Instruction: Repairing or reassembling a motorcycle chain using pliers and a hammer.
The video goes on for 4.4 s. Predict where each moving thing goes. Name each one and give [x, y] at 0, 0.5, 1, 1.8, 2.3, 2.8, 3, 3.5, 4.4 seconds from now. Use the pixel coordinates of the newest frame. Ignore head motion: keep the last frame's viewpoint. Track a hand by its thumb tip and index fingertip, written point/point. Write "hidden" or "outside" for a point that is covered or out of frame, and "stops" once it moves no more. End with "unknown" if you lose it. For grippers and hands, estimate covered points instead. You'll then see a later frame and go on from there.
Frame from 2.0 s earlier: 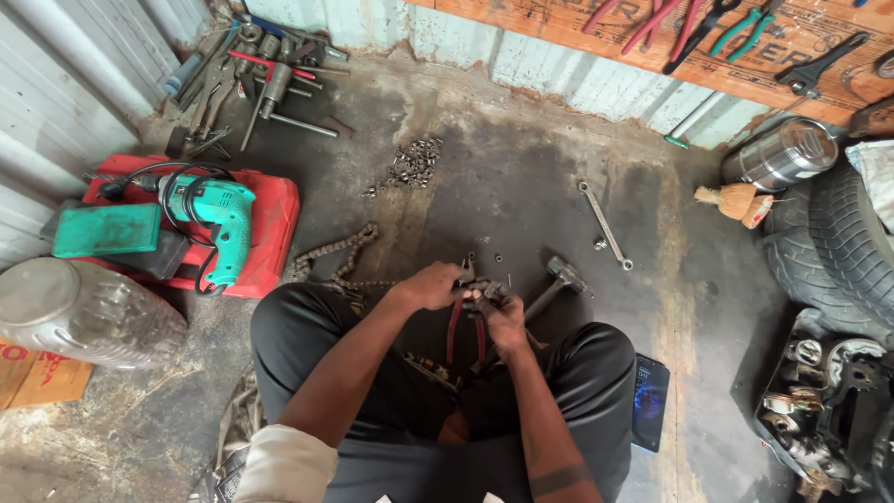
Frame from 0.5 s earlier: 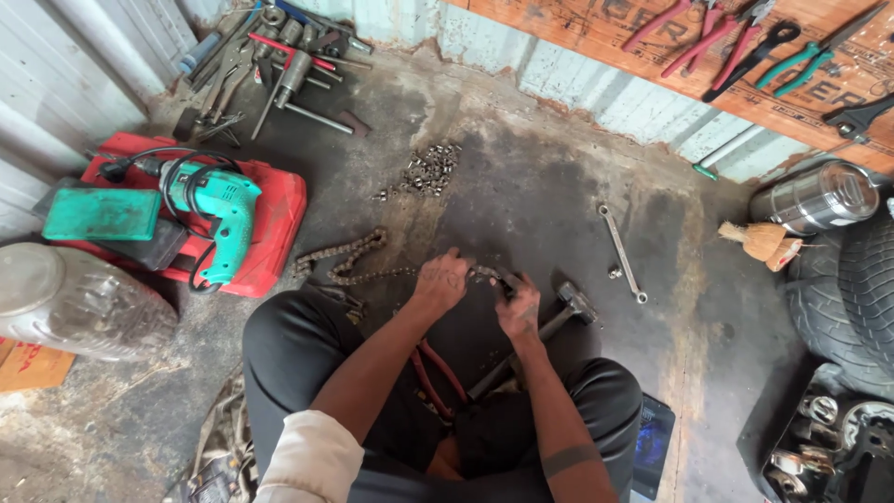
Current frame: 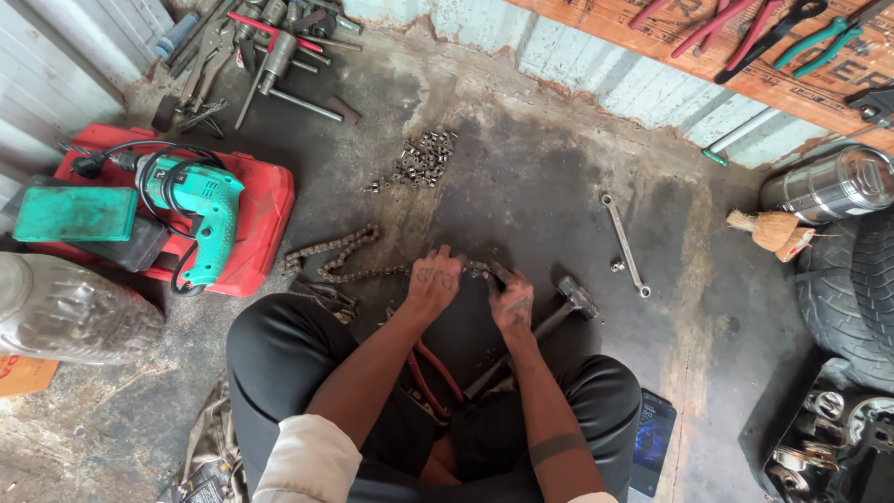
metal hammer: [550, 323] [550, 323] [550, 323] [553, 317] [511, 312] [489, 311] [496, 313] [487, 307] [506, 304]
right hand: [487, 273]/[493, 258] [487, 274]/[497, 259] [508, 290]/[526, 291] [559, 293]/[558, 303] [499, 308]/[527, 286] [485, 314]/[500, 288] [488, 316]/[502, 292] [479, 313]/[495, 291] [497, 309]/[514, 290]

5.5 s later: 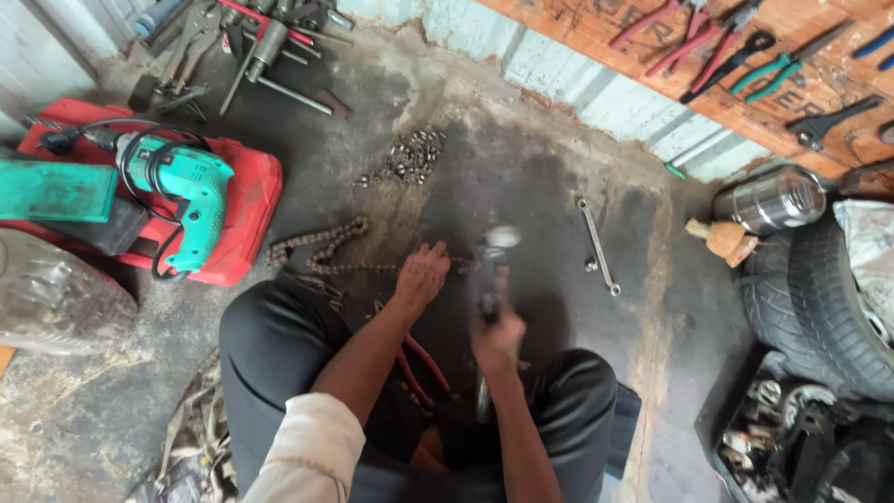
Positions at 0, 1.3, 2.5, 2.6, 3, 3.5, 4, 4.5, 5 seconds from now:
metal hammer: [489, 296] [524, 293] [537, 291] stops
red-handled pliers: [415, 361] [415, 361] [407, 346] [413, 343] [436, 336] [476, 322] [478, 322] stops
small metal pin: [499, 298] [499, 298] hidden hidden [506, 292] [517, 286] [518, 291] [521, 293] [527, 297]
left hand: [436, 269]/[437, 267] [435, 271]/[437, 268] [440, 355]/[399, 306] [441, 345]/[396, 304] [435, 310]/[436, 328] [486, 319]/[474, 328] [486, 329]/[470, 332] [470, 326]/[470, 297] [453, 324]/[476, 289]
right hand: [475, 308]/[496, 284] [517, 295]/[532, 284] [492, 306]/[507, 300] [489, 302]/[507, 297] [514, 298]/[512, 294] [518, 300]/[517, 292] [520, 298]/[520, 294] [522, 299]/[520, 293] [526, 305]/[525, 291]

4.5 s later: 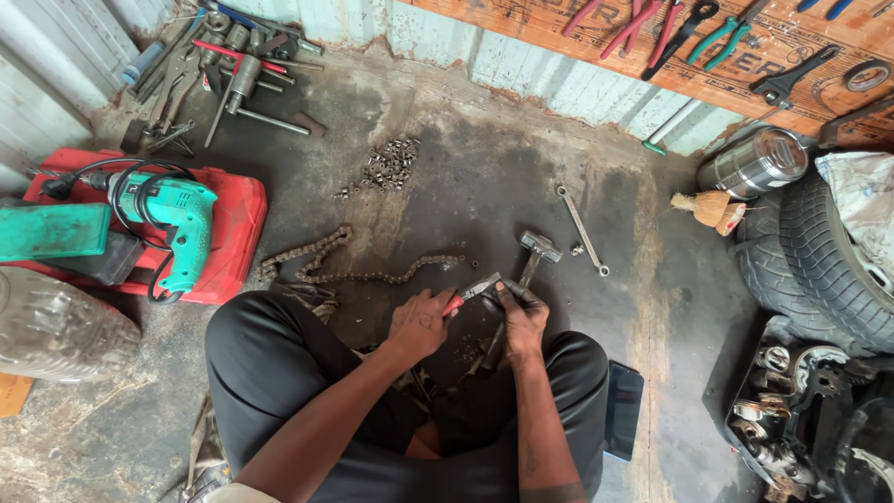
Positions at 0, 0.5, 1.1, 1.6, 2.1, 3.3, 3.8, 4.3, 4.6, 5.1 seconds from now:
red-handled pliers: [454, 302] [455, 303] [453, 302] [451, 266] [428, 271] stops
small metal pin: [499, 279] [503, 283] [498, 285] [494, 245] [466, 252] [463, 254] stops
left hand: [451, 317]/[450, 290] [435, 316]/[454, 280] [444, 326]/[462, 282] [436, 300]/[447, 256] [409, 299]/[409, 269] [408, 312]/[405, 272] stops
right hand: [500, 286]/[500, 281] [505, 292]/[503, 279] [503, 290]/[499, 281] [502, 260]/[499, 266] [468, 267]/[466, 256] stops

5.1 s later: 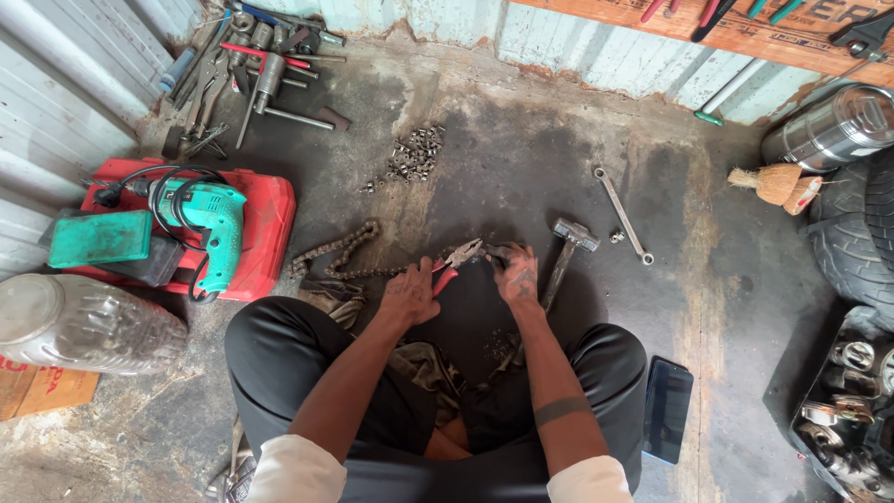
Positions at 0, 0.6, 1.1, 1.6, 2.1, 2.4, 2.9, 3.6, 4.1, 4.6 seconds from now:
metal hammer: [559, 271] [559, 271] [559, 271] [549, 275] [484, 290] [456, 297] [449, 303] [538, 305] [505, 331] [505, 331]
red-handled pliers: [448, 267] [448, 267] [445, 270] [445, 268] [447, 264] [444, 268] [444, 278] [448, 260] [479, 310] [480, 295]
small metal pin: [482, 245] [482, 245] [479, 245] [478, 243] hidden hidden hidden [469, 212] [531, 293] [526, 291]
left hand: [431, 303]/[424, 266] [429, 303]/[423, 272] [429, 303]/[424, 272] [430, 306]/[422, 275] [435, 307]/[426, 271] [432, 307]/[422, 273] [434, 295]/[421, 271] [444, 296]/[435, 265] [470, 337]/[476, 302] [464, 306]/[471, 283]
right hand: [490, 258]/[488, 249] [489, 258]/[488, 250] [502, 263]/[508, 245] [544, 268]/[550, 276] [480, 292]/[507, 274] [469, 304]/[491, 266] [473, 304]/[493, 265] [529, 296]/[563, 294] [544, 271]/[529, 269] [532, 279]/[530, 276]

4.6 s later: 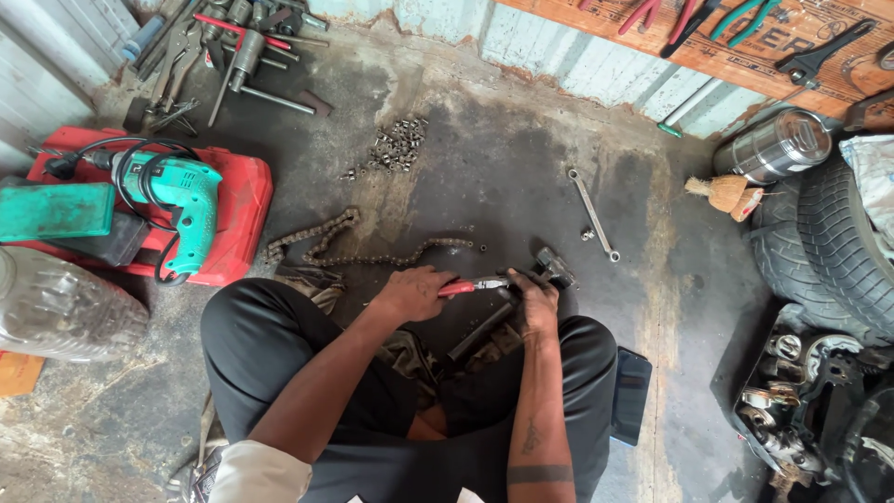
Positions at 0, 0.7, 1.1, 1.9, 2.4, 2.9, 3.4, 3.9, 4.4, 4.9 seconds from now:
red-handled pliers: [462, 286] [460, 273] [459, 273] [456, 267] [424, 262] stops
small metal pin: [507, 282] [508, 258] [509, 260] [500, 253] [458, 237] stops
left hand: [446, 297]/[453, 275] [447, 287]/[450, 264] [447, 286]/[449, 263] [441, 285]/[430, 264] [407, 300]/[398, 265] [404, 295]/[394, 263] [407, 300]/[395, 263] [404, 299]/[396, 267] [402, 290]/[396, 268] [398, 288]/[394, 268]
right hand: [513, 271]/[511, 268] [508, 270]/[512, 263] [507, 272]/[509, 262] [500, 267]/[502, 259] [465, 259]/[466, 238] [463, 254]/[463, 243] [465, 254]/[463, 244] [464, 253]/[463, 244] [464, 253]/[465, 245] [467, 250]/[484, 232]

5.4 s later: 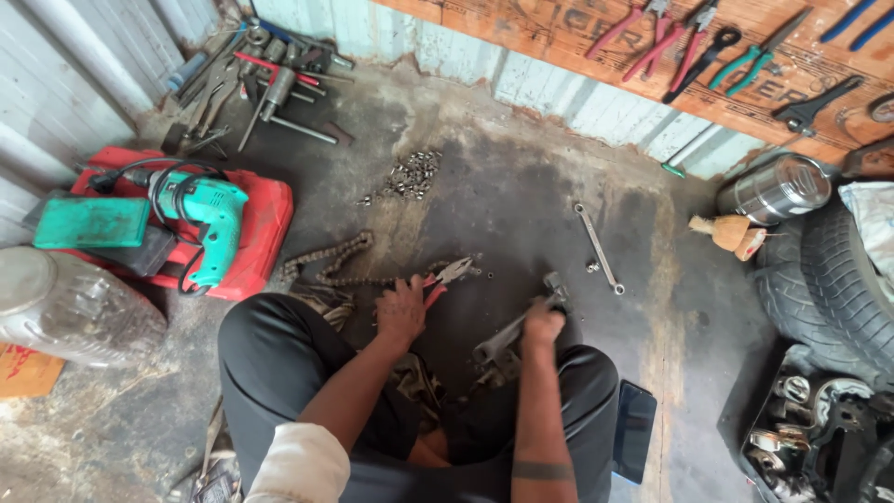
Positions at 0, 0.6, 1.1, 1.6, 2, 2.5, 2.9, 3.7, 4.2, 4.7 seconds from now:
metal hammer: [524, 323] [474, 309] [459, 308] [464, 300] [465, 303] [464, 311] [488, 305] [470, 285] [466, 297] [484, 294]
right hand: [535, 297]/[546, 306] [475, 309]/[498, 289] [466, 313]/[487, 286] [473, 308]/[488, 283] [473, 313]/[493, 281] [468, 324]/[490, 288] [480, 314]/[505, 278] [478, 305]/[500, 268] [474, 315]/[493, 279] [488, 311]/[516, 275]

